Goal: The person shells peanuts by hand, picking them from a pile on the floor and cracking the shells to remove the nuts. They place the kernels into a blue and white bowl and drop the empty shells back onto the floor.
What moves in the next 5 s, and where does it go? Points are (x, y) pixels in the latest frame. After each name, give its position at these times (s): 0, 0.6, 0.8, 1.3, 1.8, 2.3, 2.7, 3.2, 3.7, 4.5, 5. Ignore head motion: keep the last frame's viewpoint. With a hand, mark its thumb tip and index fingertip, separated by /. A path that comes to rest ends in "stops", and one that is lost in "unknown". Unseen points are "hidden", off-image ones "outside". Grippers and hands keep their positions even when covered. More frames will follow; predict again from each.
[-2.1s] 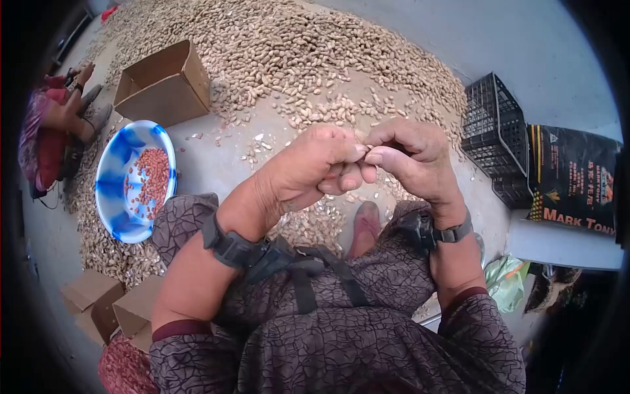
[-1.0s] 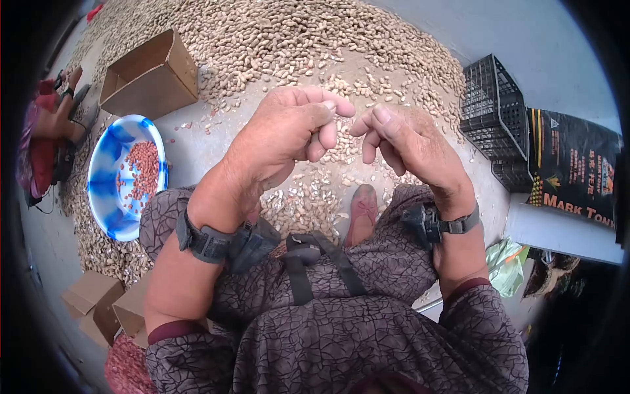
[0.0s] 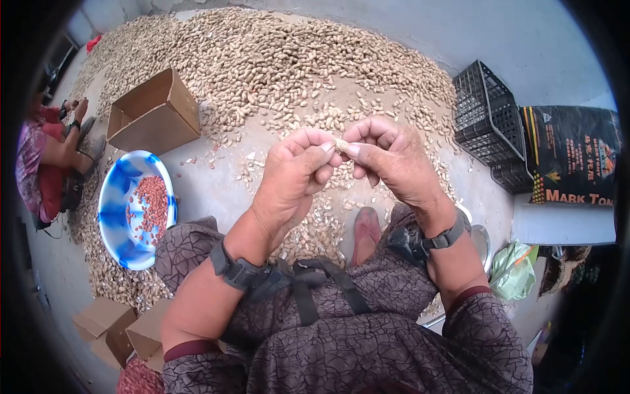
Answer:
peanut pod: (341, 145) (341, 150) (341, 144) (339, 148) (339, 147) (337, 145) (339, 147) (344, 153) (355, 167) (342, 202) (348, 183)
left hand: (327, 145)/(334, 141) (331, 148)/(340, 147) (334, 146)/(339, 139) (331, 141)/(347, 138) (329, 140)/(348, 133) (328, 138)/(342, 137) (331, 139)/(344, 140) (346, 155)/(354, 149) (354, 166)/(356, 172) (306, 134)/(319, 155) (348, 155)/(352, 188)
right hand: (351, 147)/(347, 145) (355, 146)/(349, 147) (356, 143)/(352, 147) (348, 158)/(352, 157) (349, 152)/(352, 154) (346, 150)/(349, 152) (350, 146)/(347, 150) (359, 149)/(348, 150) (358, 167)/(347, 168) (354, 191)/(340, 188) (354, 183)/(345, 173)

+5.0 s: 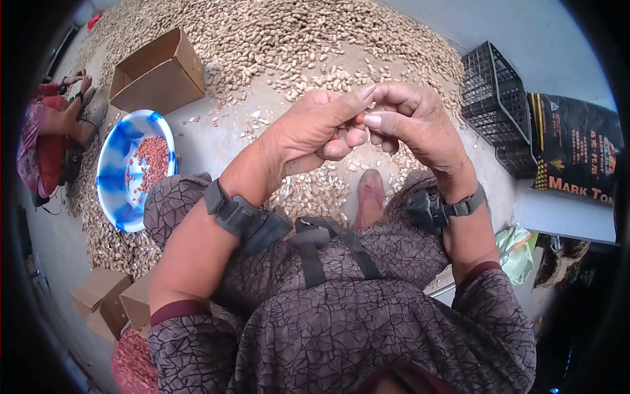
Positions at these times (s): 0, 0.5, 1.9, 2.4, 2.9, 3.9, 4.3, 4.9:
left hand: (364, 87)/(366, 123) (369, 78)/(378, 111) (273, 40)/(311, 92) (279, 49)/(286, 65) (268, 49)/(275, 66) (283, 43)/(291, 62) (289, 50)/(298, 69) (294, 49)/(305, 67)
right hand: (369, 117)/(359, 109) (381, 94)/(370, 93) (336, 124)/(337, 119) (322, 133)/(318, 124) (333, 124)/(329, 127) (331, 141)/(329, 143) (318, 153)/(323, 148) (328, 144)/(325, 145)

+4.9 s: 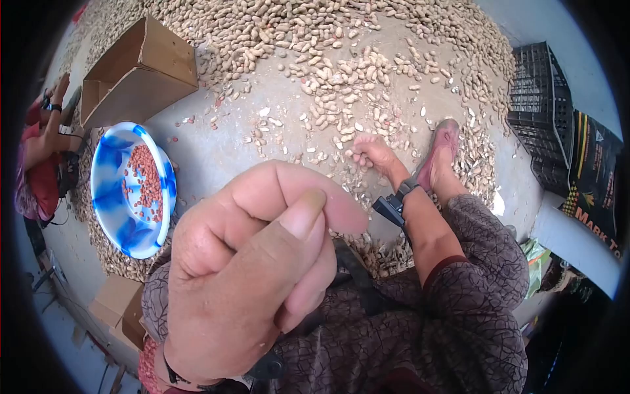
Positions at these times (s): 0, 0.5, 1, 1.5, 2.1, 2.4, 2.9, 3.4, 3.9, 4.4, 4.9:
peanut pod: hidden hidden (394, 89) (430, 182) (434, 143) (523, 201) (540, 235) (544, 243) (536, 258) (525, 212) (485, 169)
handful of unshelled peanuts: (358, 156) (372, 130) (432, 131) (483, 225) (522, 194) (546, 228) hidden hidden hidden hidden hidden
left hand: (328, 170)/(353, 203) (299, 160)/(336, 177) (371, 162)/(367, 93) (417, 170)/(437, 128) (444, 147)/(462, 104) (535, 233)/(536, 166) (517, 278)/(530, 186) (527, 288)/(522, 248) (549, 313)/(514, 279) (542, 219)/(537, 164) (430, 105)/(459, 80)
right hand: (356, 154)/(353, 153) (372, 119)/(358, 115) (426, 69)/(416, 82) (506, 136)/(452, 158) (545, 127)/(515, 120) (596, 151)/(533, 152) (542, 314)/(495, 240) (552, 285)/(498, 236) (536, 261)/(479, 237) (575, 256)/(493, 224) (494, 118)/(450, 153)

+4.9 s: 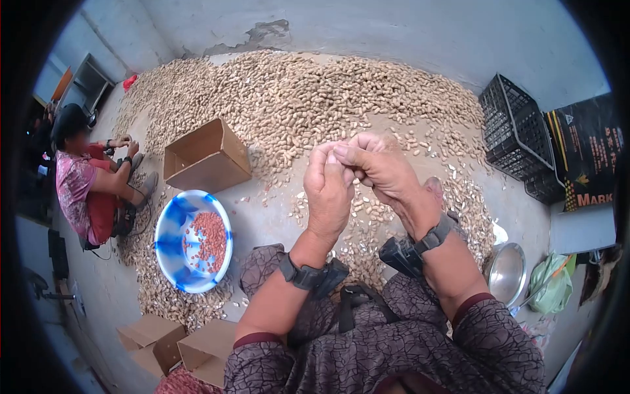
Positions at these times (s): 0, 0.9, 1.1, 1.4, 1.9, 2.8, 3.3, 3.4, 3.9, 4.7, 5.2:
peanut pod: (345, 157) (337, 155) (338, 157) (341, 161) (351, 174) (344, 184) (341, 196) hidden hidden hidden hidden
peanut pod: hidden hidden hidden hidden hidden hidden hidden hidden (362, 191) (349, 159) (348, 156)
handful of unshelled peanuts: hidden hidden (367, 158) (369, 158) hidden hidden hidden hidden (379, 193) hidden hidden
red peanut kernels: hidden hidden hidden (334, 187) hidden hidden (320, 186) (320, 188) hidden hidden hidden
left hand: (338, 153)/(347, 145) (325, 148)/(344, 155) (324, 145)/(340, 155) (330, 147)/(343, 161) (349, 172)/(364, 163) (344, 186)/(358, 178) (326, 170)/(337, 161) (325, 170)/(336, 158) (360, 192)/(372, 186) (344, 162)/(354, 148) (340, 160)/(345, 153)
right hand: (340, 148)/(343, 160) (347, 158)/(350, 162) (348, 161)/(350, 163) (353, 163)/(355, 163) (361, 175)/(346, 166) (355, 185)/(346, 183) (345, 205)/(361, 215) (349, 192)/(354, 205) (367, 176)/(350, 159) (360, 155)/(358, 163) (360, 156)/(356, 155)

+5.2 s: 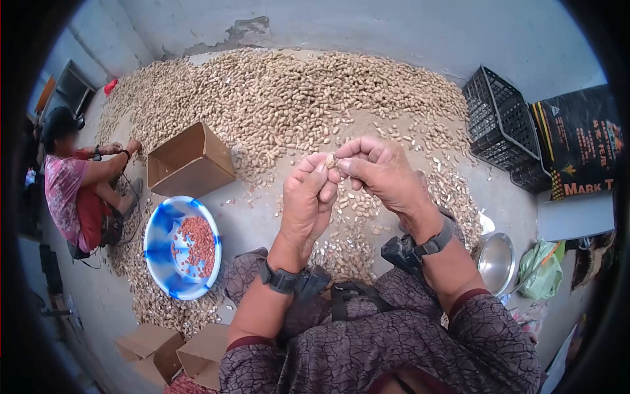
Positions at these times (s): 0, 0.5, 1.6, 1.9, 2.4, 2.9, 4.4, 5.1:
peanut pod: (332, 161) (337, 163) (342, 175) (334, 176) (324, 189) hidden hidden hidden
left hand: (324, 165)/(329, 157) (332, 166)/(339, 162) (336, 169)/(340, 173) (325, 167)/(333, 174) (309, 178)/(323, 193) (296, 170)/(311, 178) (332, 180)/(338, 181) (329, 178)/(336, 183)
right hand: (344, 161)/(340, 159) (346, 162)/(344, 161) (349, 180)/(351, 179) (344, 178)/(343, 178) (333, 193)/(333, 186) (326, 182)/(331, 196) (340, 170)/(342, 175) (342, 166)/(343, 175)

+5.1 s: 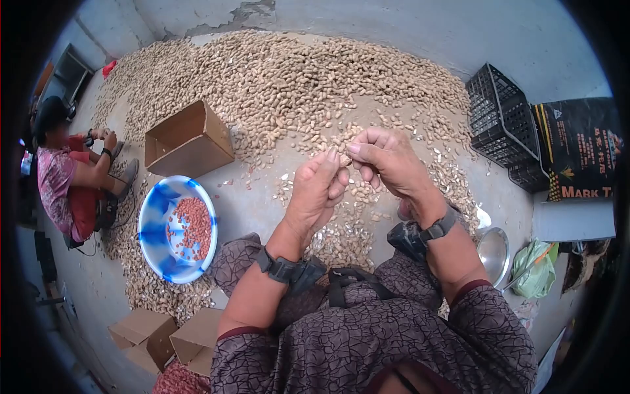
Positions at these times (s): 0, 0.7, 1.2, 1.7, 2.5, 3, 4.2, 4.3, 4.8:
left hand: (339, 157)/(345, 163) (328, 157)/(332, 150) (322, 152)/(329, 151) (323, 149)/(330, 155) (335, 158)/(344, 152) (317, 148)/(336, 150) (332, 148)/(343, 156) (336, 150)/(344, 159) (341, 154)/(343, 162)
right hand: (353, 146)/(353, 155) (356, 142)/(351, 159) (341, 157)/(341, 163) (340, 160)/(339, 167) (351, 152)/(351, 162) (369, 144)/(361, 159) (343, 152)/(346, 156) (346, 147)/(347, 148) (352, 165)/(345, 155)

